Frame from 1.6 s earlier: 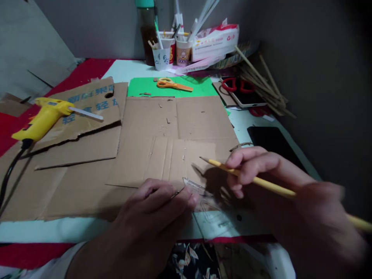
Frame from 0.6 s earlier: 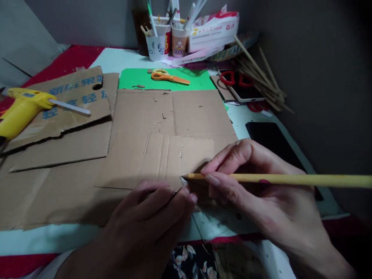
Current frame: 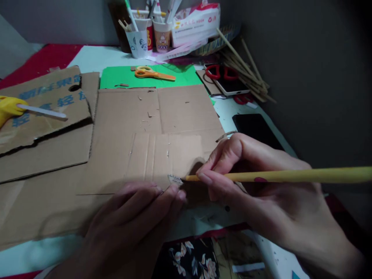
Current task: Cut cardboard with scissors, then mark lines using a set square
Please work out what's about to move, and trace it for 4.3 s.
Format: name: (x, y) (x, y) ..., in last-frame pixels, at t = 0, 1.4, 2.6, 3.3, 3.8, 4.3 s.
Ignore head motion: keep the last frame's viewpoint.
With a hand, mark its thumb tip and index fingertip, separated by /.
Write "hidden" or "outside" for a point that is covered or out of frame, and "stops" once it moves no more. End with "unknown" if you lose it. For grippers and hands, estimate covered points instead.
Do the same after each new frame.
yellow patterned pencil: (273, 177) (351, 219) (290, 237) (226, 192) stops
clear plastic set square: (191, 197) (195, 199) (220, 231) (196, 182) stops
small creased cardboard piece: (155, 166) (155, 166) (151, 188) (152, 190) stops
left hand: (158, 218)/(183, 199) (168, 214)/(188, 200) (109, 226)/(147, 205) unknown
right hand: (199, 187)/(223, 186) (247, 207)/(273, 214) (268, 248)/(244, 251) (233, 239)/(194, 199) (220, 212)/(192, 197) (222, 219)/(194, 200)

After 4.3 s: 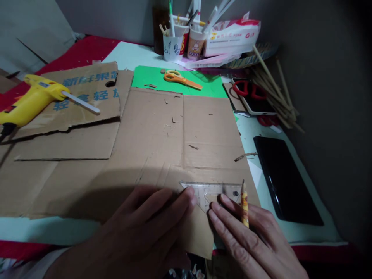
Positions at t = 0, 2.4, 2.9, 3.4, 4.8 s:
yellow patterned pencil: (245, 219) hidden hidden (271, 190) (264, 164)
left hand: (191, 245)/(191, 214) (172, 225)/(198, 200) (188, 235)/(194, 203) (192, 242)/(192, 205) (190, 239)/(191, 209)

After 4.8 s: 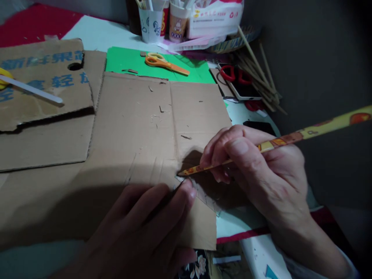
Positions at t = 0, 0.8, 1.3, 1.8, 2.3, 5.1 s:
yellow patterned pencil: (273, 144) (286, 148) (316, 159) (339, 162) (363, 167) (254, 219)
clear plastic set square: (208, 191) (208, 191) (209, 193) (209, 191) (212, 191) (209, 207)
left hand: (193, 236)/(191, 204) (191, 230)/(199, 201) (188, 234)/(200, 198) (181, 234)/(199, 196) (178, 231)/(202, 197) unknown
right hand: (226, 142)/(218, 168) (220, 142)/(218, 177) (231, 149)/(223, 187) (255, 152)/(247, 183) (283, 149)/(262, 178) (246, 246)/(225, 221)

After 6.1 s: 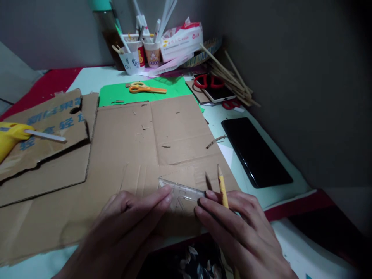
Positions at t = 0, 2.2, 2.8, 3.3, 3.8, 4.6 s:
yellow patterned pencil: (226, 205) (211, 134) (213, 139) (258, 150) (311, 173) (231, 235)
clear plastic set square: (186, 200) (181, 206) (183, 205) (182, 204) (182, 204) (185, 208)
left hand: (147, 230)/(167, 199) (141, 238)/(173, 211) (141, 240)/(173, 216) (147, 237)/(173, 212) (149, 229)/(169, 201) (146, 226)/(161, 199)
right hand: (222, 231)/(198, 211) (179, 150)/(182, 155) (175, 159)/(180, 162) (204, 177)/(208, 176) (236, 182)/(237, 190) (203, 232)/(193, 214)

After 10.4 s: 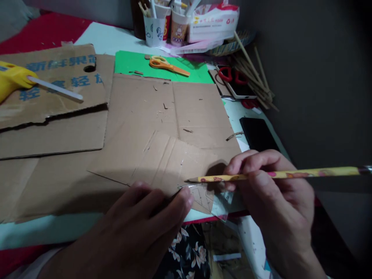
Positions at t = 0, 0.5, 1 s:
right hand: (252, 173)/(249, 178) (244, 169)/(240, 176) (230, 168)/(232, 177)

